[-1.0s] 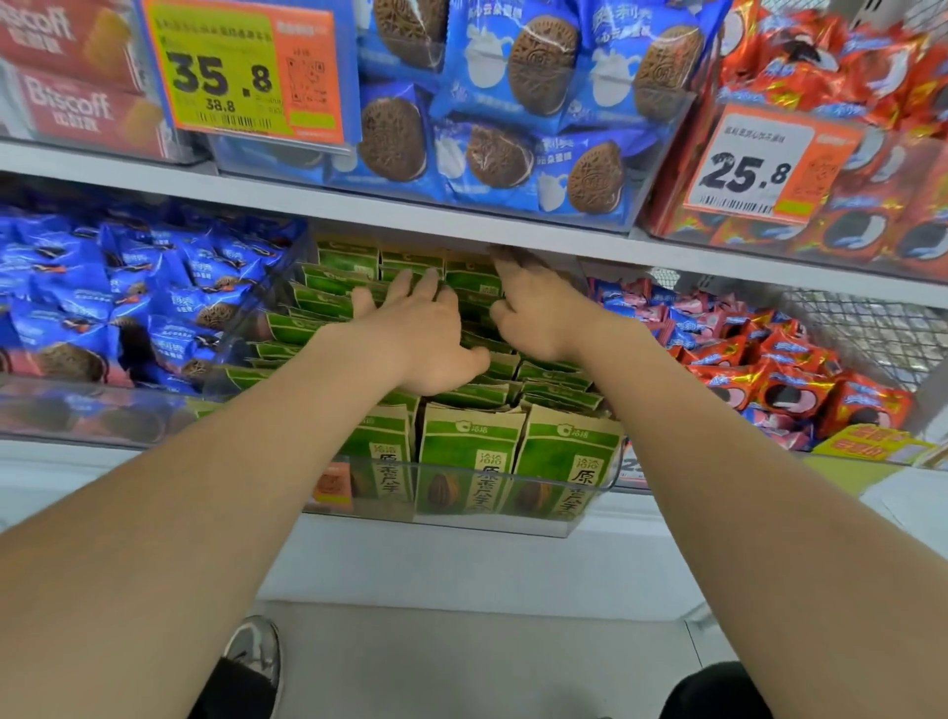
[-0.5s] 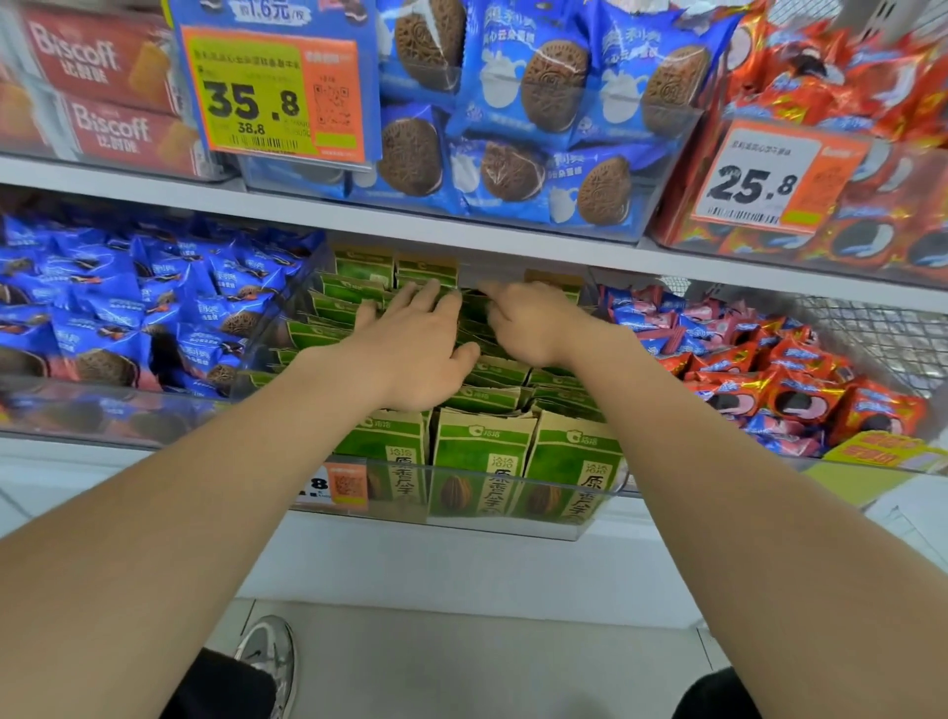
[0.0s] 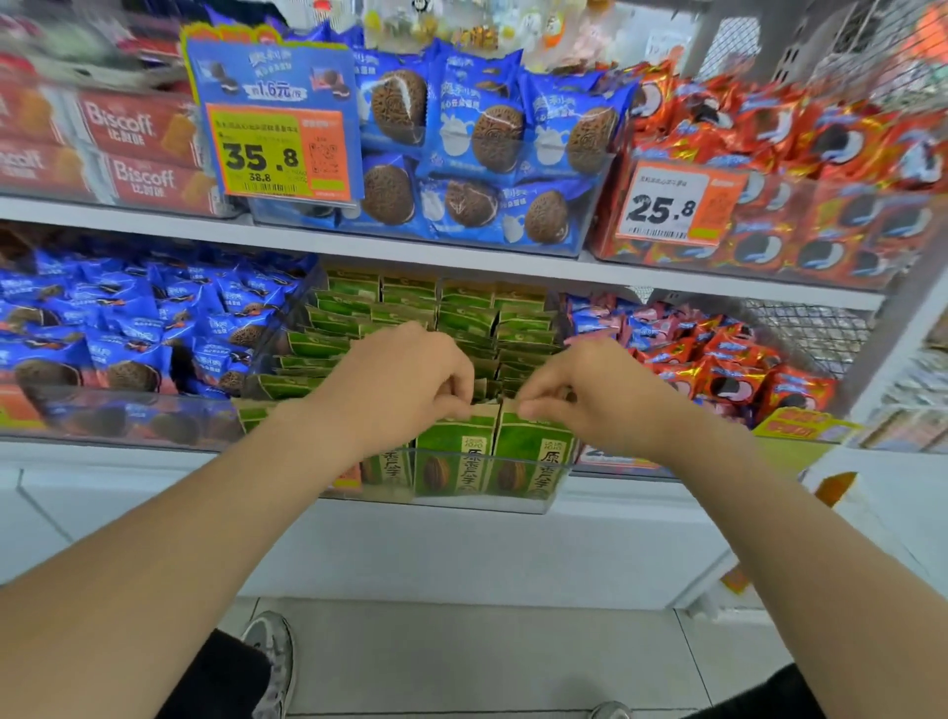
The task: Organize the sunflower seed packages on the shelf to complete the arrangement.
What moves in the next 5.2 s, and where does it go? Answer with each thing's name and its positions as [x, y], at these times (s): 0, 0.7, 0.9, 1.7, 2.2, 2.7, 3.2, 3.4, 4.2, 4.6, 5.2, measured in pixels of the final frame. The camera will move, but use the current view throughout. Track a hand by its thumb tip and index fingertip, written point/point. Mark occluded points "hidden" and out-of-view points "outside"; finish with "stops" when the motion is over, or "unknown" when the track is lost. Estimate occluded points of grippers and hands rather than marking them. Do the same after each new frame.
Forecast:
green sunflower seed packet: [530, 454] [524, 450] [505, 457] [537, 453] stops
left hand: [483, 415]/[469, 410] [467, 399]/[449, 381] [430, 420]/[402, 367] [454, 405]/[427, 361] [447, 399]/[451, 380] [448, 406]/[441, 420] [457, 396]/[446, 399] [462, 397]/[442, 389] [467, 360]/[464, 359] [513, 380]/[484, 354] [475, 346]/[475, 325]
right hand: [517, 412]/[516, 414] [543, 403]/[539, 382] [536, 449]/[513, 398] [476, 372]/[480, 402] [480, 376]/[479, 390] [479, 361]/[472, 329] [480, 320]/[481, 314] [469, 333]/[470, 323] [547, 398]/[542, 355] [540, 344]/[537, 347] [524, 384]/[521, 341]

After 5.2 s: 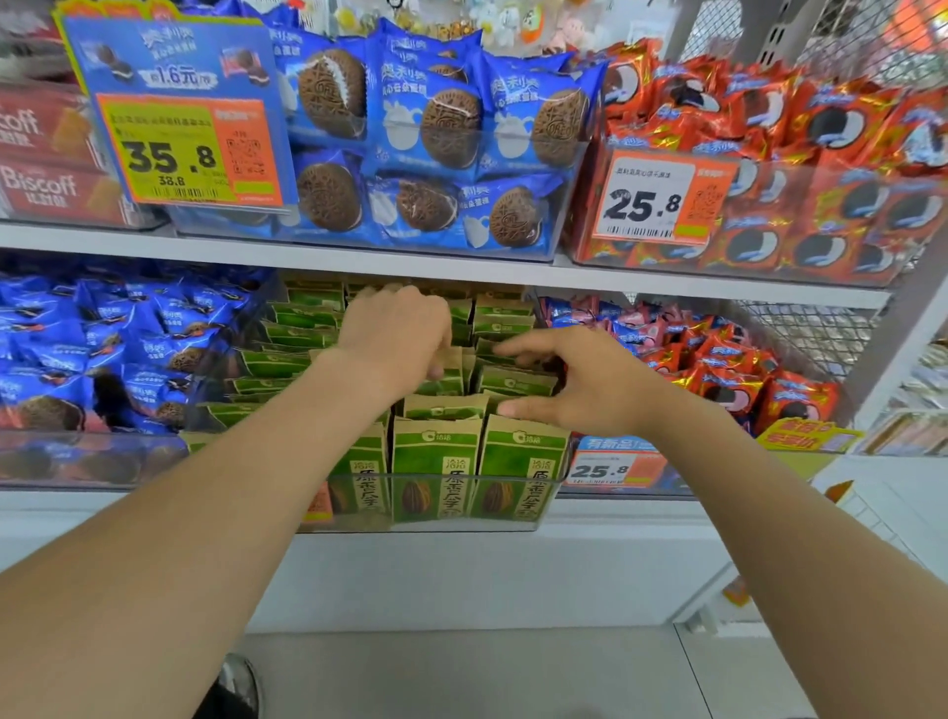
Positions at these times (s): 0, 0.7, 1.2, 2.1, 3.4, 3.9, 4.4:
green sunflower seed packet: [518, 468] [513, 435] [491, 498] [491, 498] [525, 430] [520, 420] [506, 400]
green sunflower seed packet: [434, 468] [429, 458] [414, 482] [414, 482] [426, 455] [430, 438] [424, 420]
green sunflower seed packet: [360, 474] [360, 474] [360, 474] [328, 458] [345, 441] [352, 426] [350, 407]
green sunflower seed packet: [199, 442] [199, 442] [231, 465] [258, 441] [229, 430] [236, 404] [247, 398]
left hand: [444, 363]/[444, 339] [444, 385]/[425, 401] [322, 460]/[294, 375] [255, 396]/[262, 379] [303, 518]/[326, 468] [337, 468]/[334, 455] [380, 454]/[362, 382]
right hand: [497, 405]/[495, 355] [508, 374]/[509, 373] [419, 384]/[397, 342] [332, 430]/[343, 387] [498, 498]/[469, 430] [515, 526]/[476, 452] [440, 464]/[435, 364]

